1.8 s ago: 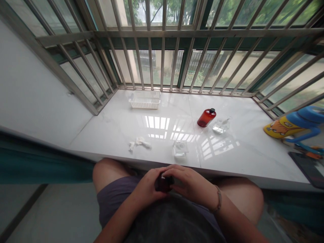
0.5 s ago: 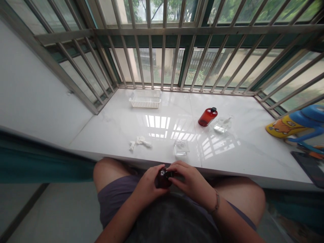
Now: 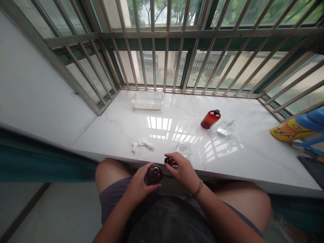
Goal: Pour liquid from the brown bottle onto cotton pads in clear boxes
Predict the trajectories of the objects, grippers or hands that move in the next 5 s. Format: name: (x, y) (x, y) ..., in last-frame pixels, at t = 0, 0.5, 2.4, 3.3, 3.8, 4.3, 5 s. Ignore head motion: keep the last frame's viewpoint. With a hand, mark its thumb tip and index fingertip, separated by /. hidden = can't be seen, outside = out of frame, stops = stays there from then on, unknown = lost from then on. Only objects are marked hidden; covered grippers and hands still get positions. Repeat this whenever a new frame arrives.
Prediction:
brown bottle with white label: (154, 175) (146, 177) (171, 183) (165, 164) (170, 158) (173, 156) (174, 153)
small black bottle cap: (170, 161) (158, 151) (155, 150) stops
left hand: (158, 185)/(154, 164) (150, 186)/(145, 165) (177, 195)/(170, 167) (170, 170)/(162, 153) (176, 165)/(165, 146) (179, 161)/(167, 148) (179, 158)/(169, 143)
right hand: (167, 164)/(164, 158) (158, 154)/(156, 153) (173, 182)/(174, 177) (182, 157)/(184, 141) (185, 157)/(191, 145) stops

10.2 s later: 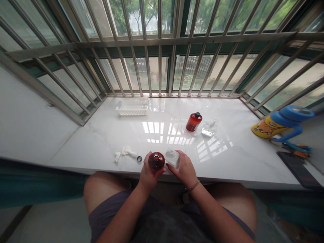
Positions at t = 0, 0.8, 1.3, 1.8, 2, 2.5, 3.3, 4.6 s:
clear square container: (173, 158) (172, 158) (173, 158) (173, 158) (173, 158) (173, 158) (176, 157) (189, 168)
right hand: (167, 163)/(175, 151) (167, 164)/(175, 151) (167, 163)/(175, 151) (167, 164)/(175, 151) (167, 164)/(175, 151) (167, 164)/(175, 152) (172, 162)/(179, 151) (184, 175)/(191, 160)

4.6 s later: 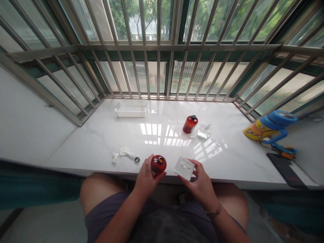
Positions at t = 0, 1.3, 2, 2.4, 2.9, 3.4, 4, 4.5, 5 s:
brown bottle with white label: (158, 165) (158, 176) (150, 170) (152, 171) (155, 171) (157, 169) (157, 163) (158, 153) (157, 152)
clear square container: (185, 168) (181, 172) (177, 169) (182, 171) (188, 169) (189, 166) (185, 164) (183, 154) (182, 152)
left hand: (163, 172)/(152, 155) (160, 183)/(157, 161) (155, 178)/(150, 158) (157, 181)/(151, 160) (161, 182)/(155, 158) (162, 182)/(156, 155) (157, 175)/(161, 151) (161, 166)/(160, 143) (160, 165)/(160, 143)
right hand: (180, 175)/(187, 161) (177, 179)/(183, 163) (175, 179)/(179, 161) (178, 183)/(181, 160) (188, 182)/(192, 157) (188, 180)/(194, 155) (183, 177)/(189, 154) (180, 165)/(185, 144) (178, 162)/(183, 143)

